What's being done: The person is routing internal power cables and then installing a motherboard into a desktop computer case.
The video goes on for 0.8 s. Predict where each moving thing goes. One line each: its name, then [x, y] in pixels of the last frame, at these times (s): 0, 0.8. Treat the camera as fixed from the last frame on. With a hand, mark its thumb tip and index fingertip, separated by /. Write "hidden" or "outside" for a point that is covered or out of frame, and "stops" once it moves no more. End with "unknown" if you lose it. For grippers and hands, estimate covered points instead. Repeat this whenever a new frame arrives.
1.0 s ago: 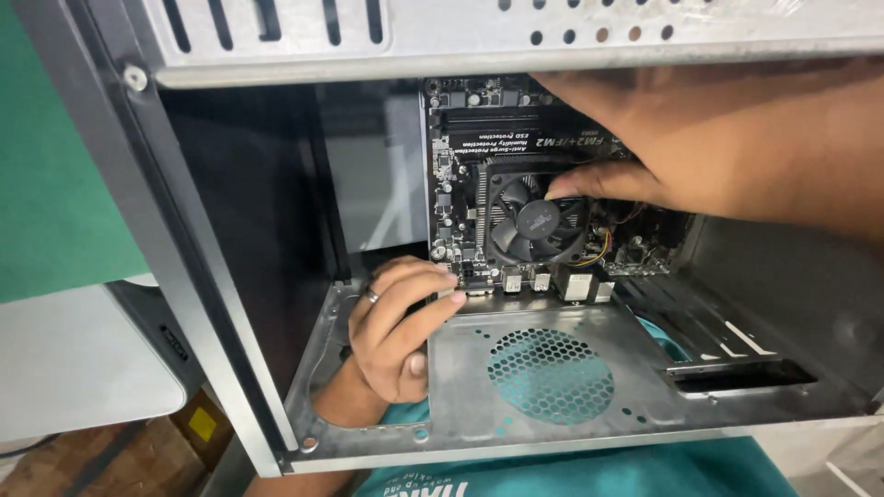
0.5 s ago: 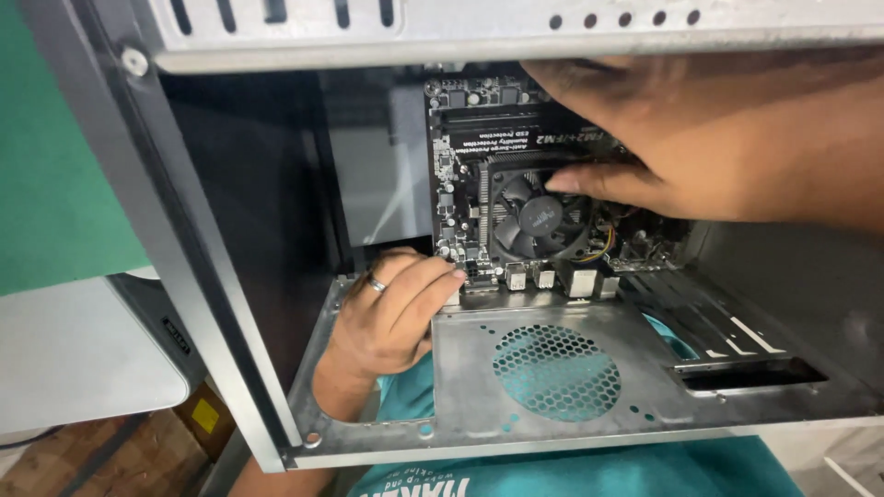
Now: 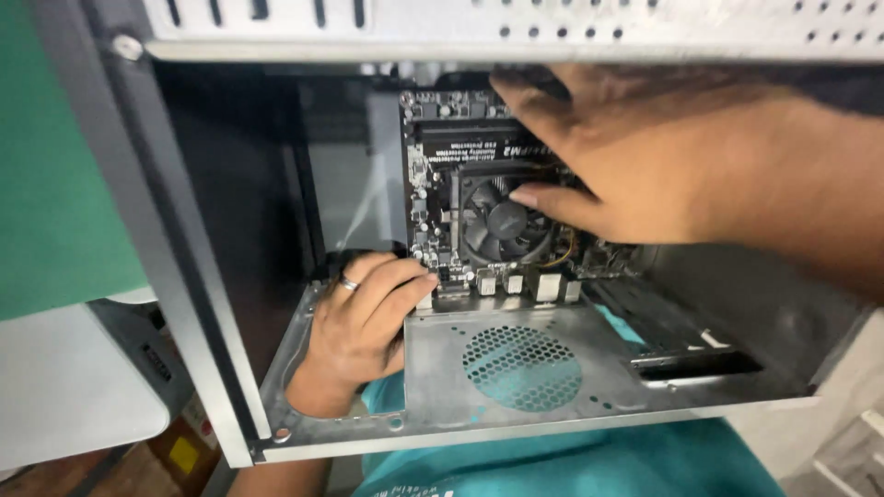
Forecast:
black motherboard with CPU fan: [532, 196] [536, 216]
right hand: [514, 204]/[508, 78] [594, 260]/[575, 129]

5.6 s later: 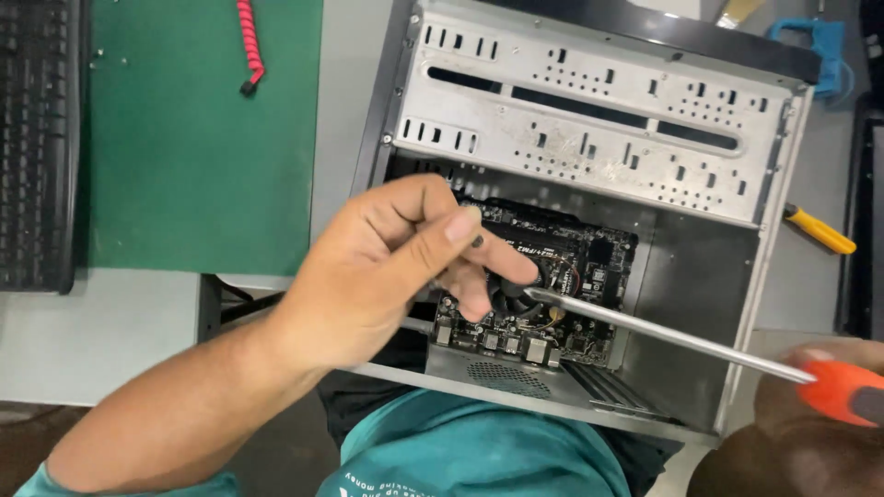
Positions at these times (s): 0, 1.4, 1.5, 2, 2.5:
orange and black screwdriver: [815, 381] [750, 490] [748, 468] outside [851, 320]
small dark screw: [477, 242] hidden hidden [686, 226] [704, 165]
right hand: [838, 360]/[816, 348] outside/[785, 463] outside/[806, 448] outside outside/[882, 355]

